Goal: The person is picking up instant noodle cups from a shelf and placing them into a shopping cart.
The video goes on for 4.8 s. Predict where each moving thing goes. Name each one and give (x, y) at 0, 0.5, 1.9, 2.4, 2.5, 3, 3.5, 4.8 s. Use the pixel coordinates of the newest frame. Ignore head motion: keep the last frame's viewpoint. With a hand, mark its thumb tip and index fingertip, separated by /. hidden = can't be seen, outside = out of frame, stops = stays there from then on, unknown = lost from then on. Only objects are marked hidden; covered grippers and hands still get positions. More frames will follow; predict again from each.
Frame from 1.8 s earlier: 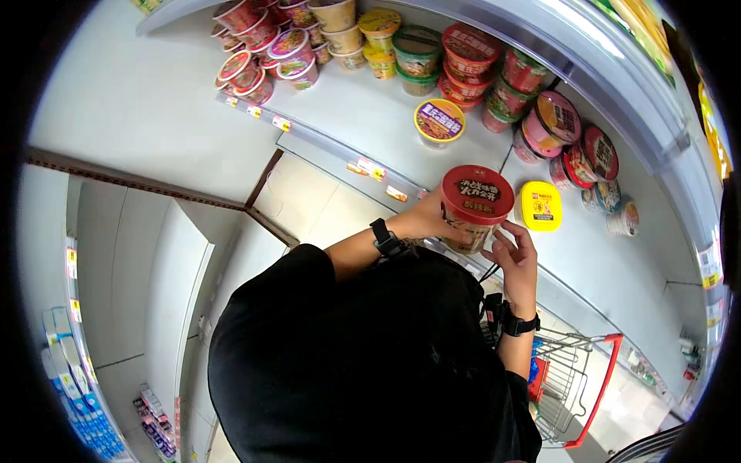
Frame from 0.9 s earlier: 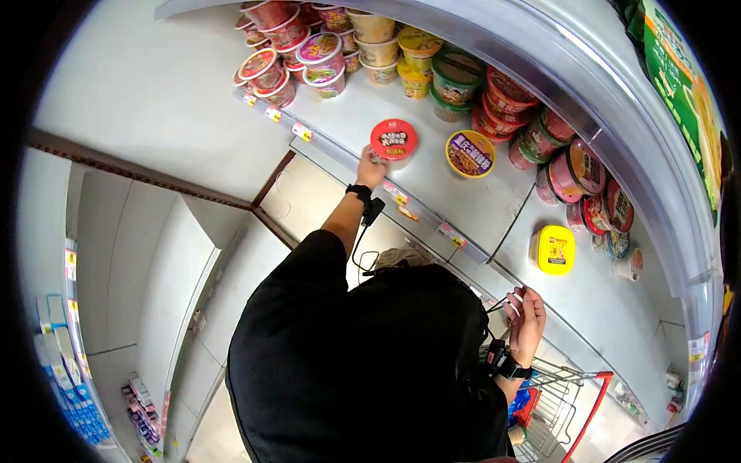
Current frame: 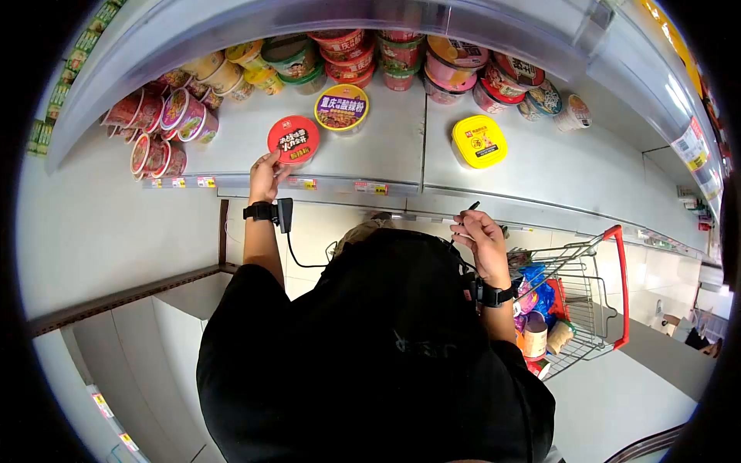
red-lidded beige noodle cup: (294, 142) (345, 169) (526, 246) (550, 200) (552, 194) (542, 179) (551, 179) (551, 179)
red-lidded beige noodle cup: (534, 339) (534, 339) (534, 339) (534, 339) (534, 339) (534, 339) (525, 355) (568, 199)
left hand: (277, 147)/(279, 151) (326, 165)/(329, 162) (509, 219)/(510, 220) (530, 181)/(528, 185) (532, 175)/(530, 178) (527, 158)/(525, 163) (525, 164)/(513, 169) (561, 233)/(578, 203)
right hand: (467, 217)/(462, 211) (463, 211)/(455, 208) (516, 327)/(522, 332) (482, 356)/(484, 357) (482, 353)/(486, 354) (454, 363)/(450, 370) (519, 367)/(518, 381) (557, 312)/(596, 328)

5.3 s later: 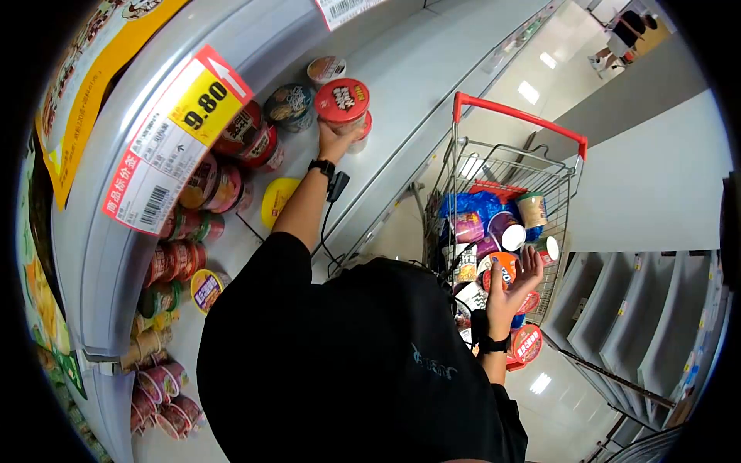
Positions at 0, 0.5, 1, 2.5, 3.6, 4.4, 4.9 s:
red-lidded beige noodle cup: (360, 131) (360, 131) (379, 72) (350, 65) stops
red-lidded beige noodle cup: (343, 105) (350, 95) (369, 52) (343, 39) stops
green-lidded beige noodle cup: (531, 211) (531, 211) (531, 211) (536, 200) (197, 343) (233, 240) (220, 241)
left hand: (361, 129)/(335, 107) (375, 126)/(338, 112) (395, 75)/(358, 77) (341, 255)/(341, 252) (193, 382)/(189, 359) (238, 257)/(232, 254) (218, 261)/(222, 261)
right hand: (500, 262)/(536, 249) (519, 266)/(543, 255) (509, 244)/(532, 239) (540, 197)/(536, 207) (224, 368)/(222, 346) (458, 269)/(454, 259) (529, 248)/(543, 255)

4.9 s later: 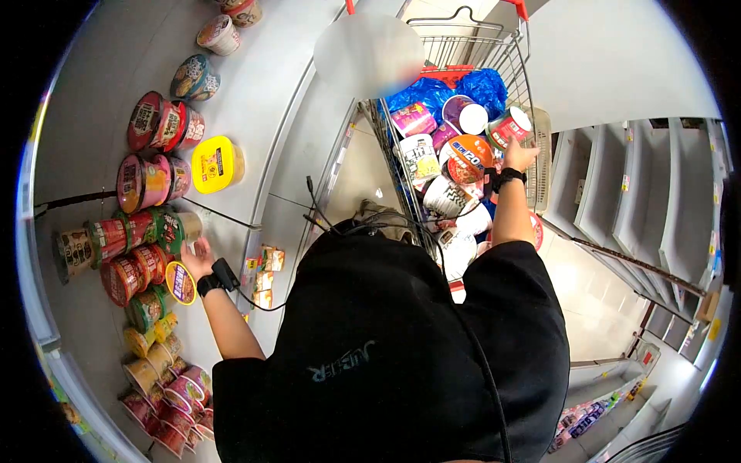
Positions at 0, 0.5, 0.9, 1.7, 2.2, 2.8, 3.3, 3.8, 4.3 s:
green-lidded red noodle cup: (511, 127) (505, 124) (265, 102) (174, 194) (150, 230) stops
white noodle cup with black lettering: (418, 157) (418, 157) (418, 157) (418, 157) (418, 157) (418, 157) (398, 154) (370, 107) (187, 289)
orange-lidded noodle bowl: (468, 159) (468, 159) (468, 159) (468, 159) (468, 159) (460, 156) (448, 150) stops
left hand: (178, 250)/(184, 248) (196, 249)/(199, 246) (222, 212)/(206, 182) (147, 257)/(135, 270) (160, 222)/(141, 243) (189, 221)/(176, 223) (197, 259)/(188, 262) (210, 251)/(205, 249) (227, 269)/(204, 235)
right hand: (503, 137)/(523, 142) (502, 114)/(513, 119) (310, 87)/(296, 86) (197, 193)/(197, 192) (491, 148)/(492, 146) (463, 162)/(475, 169) (420, 172)/(404, 127) (392, 123)/(393, 74) (250, 251)/(197, 241)

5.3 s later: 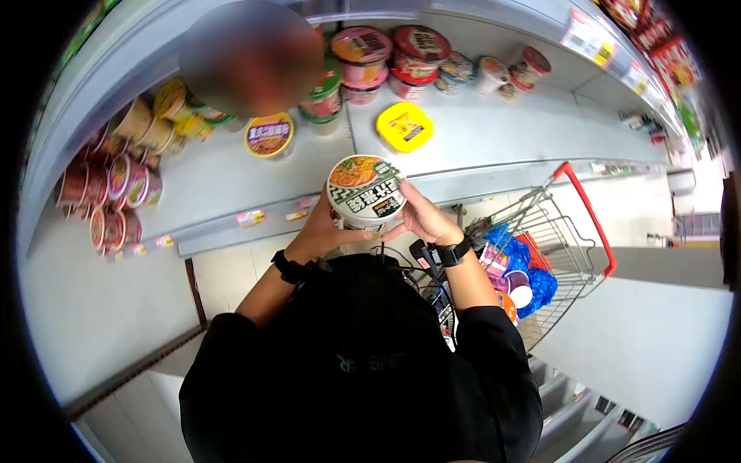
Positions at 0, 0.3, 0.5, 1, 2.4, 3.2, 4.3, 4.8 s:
white noodle cup with black lettering: (366, 193) (435, 166) (483, 151) (511, 90) (523, 64) stops
purple noodle cup: (494, 260) (494, 260) (494, 260) (494, 260) (494, 260) (509, 264) (503, 146) (463, 146)
orange-lidded noodle bowl: (506, 309) (506, 309) hidden hidden (506, 329) hidden hidden hidden
left hand: (369, 235)/(353, 173) (355, 210)/(338, 165) (338, 207)/(327, 172) (349, 172)/(342, 156) (429, 221)/(430, 219) (410, 198)/(411, 196) (363, 188)/(368, 186) (365, 187)/(366, 181)
right hand: (403, 179)/(381, 179) (457, 168)/(446, 163) (496, 158)/(487, 152) (524, 83)/(520, 88) (505, 336)/(503, 343) (508, 261)/(526, 266) (496, 176)/(543, 144) (481, 166)/(500, 131)

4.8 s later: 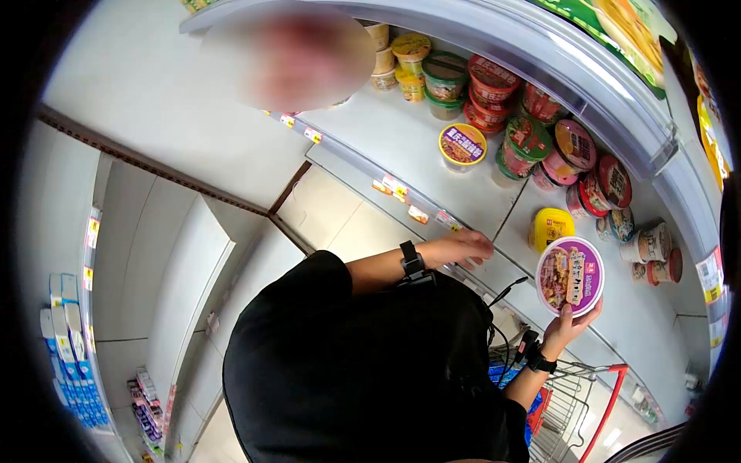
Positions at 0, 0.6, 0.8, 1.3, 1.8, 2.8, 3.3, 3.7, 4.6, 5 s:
purple noodle cup: (570, 277) (527, 268) (529, 264) (529, 241) (615, 319) (671, 315) stops
purple noodle cup: (501, 428) (501, 428) (501, 428) (501, 428) (501, 428) (501, 428) (501, 428) (492, 433) (524, 453) outside
left hand: (490, 250)/(493, 246) (504, 263)/(510, 240) (508, 252)/(507, 238) (505, 223)/(506, 244) (536, 263)/(535, 267) (585, 291)/(579, 296) (578, 318)/(570, 324) (571, 309)/(562, 317) (600, 321)/(594, 326) (608, 317)/(603, 321)
right hand: (569, 300)/(599, 286) (543, 291)/(547, 268) (544, 291)/(547, 270) (553, 275)/(540, 263) (611, 325)/(606, 327) (648, 334)/(648, 328) (496, 452)/(491, 456) (493, 436)/(483, 446) outside outside

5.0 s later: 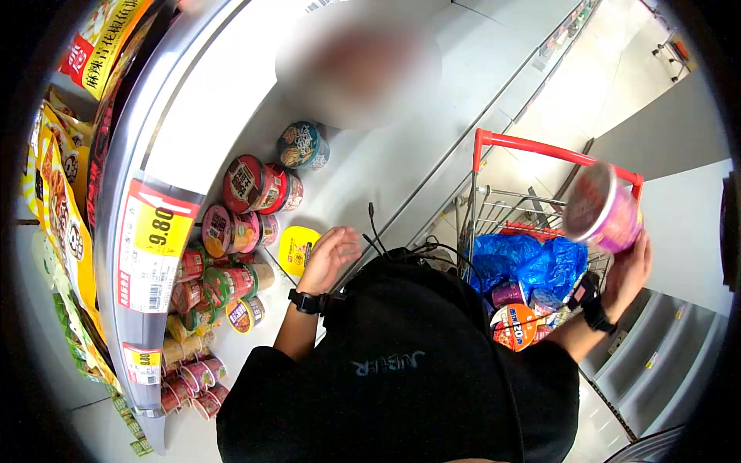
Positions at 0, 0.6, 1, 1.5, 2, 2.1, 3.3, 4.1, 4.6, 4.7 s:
purple noodle cup: (603, 210) (424, 47) hidden hidden hidden hidden (360, 40) hidden hidden hidden
purple noodle cup: (507, 295) (507, 295) (507, 295) (507, 295) (507, 295) (507, 295) (591, 169) hidden hidden hidden
left hand: (337, 229)/(350, 227) (309, 248)/(320, 246) (301, 264)/(312, 262) (309, 258)/(321, 256) (325, 254)/(337, 257) (332, 252)/(343, 255) (312, 263)/(324, 262) (291, 291)/(302, 286) (321, 281)/(335, 281) (325, 286)/(339, 287)
right hand: (646, 230)/(636, 217) (442, 41)/(434, 36) (412, 31)/(418, 30) (407, 35)/(399, 37) (559, 245)/(564, 247) (542, 264)/(548, 271) (577, 185)/(575, 178) (380, 8)/(378, 16) (495, 219)/(496, 202) (490, 276)/(496, 260)

